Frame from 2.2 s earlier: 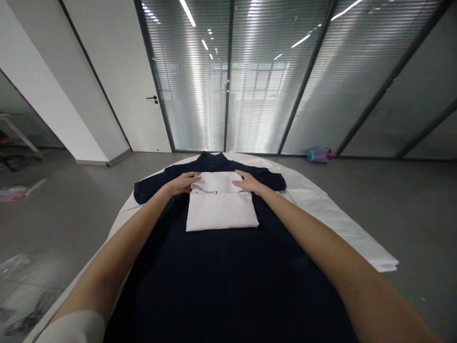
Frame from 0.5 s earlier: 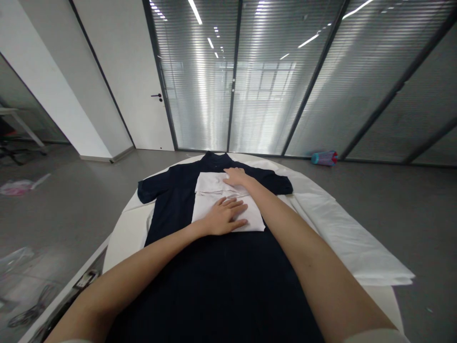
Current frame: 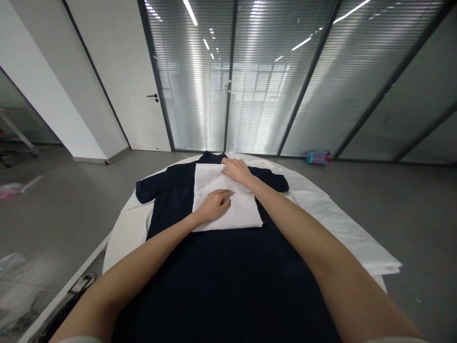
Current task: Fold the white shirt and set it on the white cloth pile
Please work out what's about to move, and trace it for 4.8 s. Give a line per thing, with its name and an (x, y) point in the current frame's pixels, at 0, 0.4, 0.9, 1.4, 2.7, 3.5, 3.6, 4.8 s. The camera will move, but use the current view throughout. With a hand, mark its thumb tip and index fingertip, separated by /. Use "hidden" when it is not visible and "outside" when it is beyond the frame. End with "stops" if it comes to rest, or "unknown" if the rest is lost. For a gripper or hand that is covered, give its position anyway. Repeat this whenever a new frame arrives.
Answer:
white shirt: (226, 197) (226, 205) (227, 207) (222, 211) (228, 216) (280, 207) (329, 207) (361, 239)
left hand: (229, 199)/(235, 195) (230, 205)/(232, 200) (231, 201)/(232, 195) (234, 229)/(236, 215) (223, 219)/(226, 200) (231, 192)/(242, 188) (271, 182)/(281, 181) (316, 218)/(320, 204)
right hand: (223, 170)/(222, 165) (230, 182)/(228, 181) (228, 182)/(223, 182) (230, 209)/(228, 209) (222, 209)/(224, 191) (274, 186)/(270, 177) (324, 187)/(317, 175) (327, 212)/(323, 202)

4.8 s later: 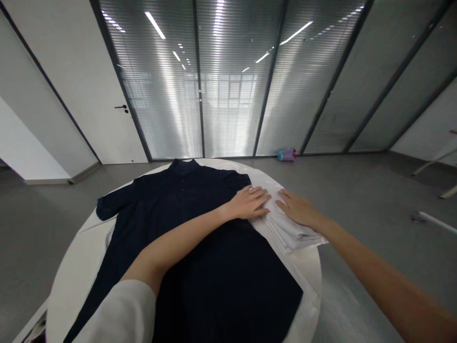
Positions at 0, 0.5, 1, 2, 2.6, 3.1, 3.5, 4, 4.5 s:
left hand: (266, 208)/(269, 196) (130, 190)/(122, 188) (109, 202)/(103, 205) (160, 200)/(175, 188) (166, 192)/(163, 185) (162, 192)/(158, 186) stops
right hand: (278, 201)/(276, 193) (236, 173)/(244, 174) unknown

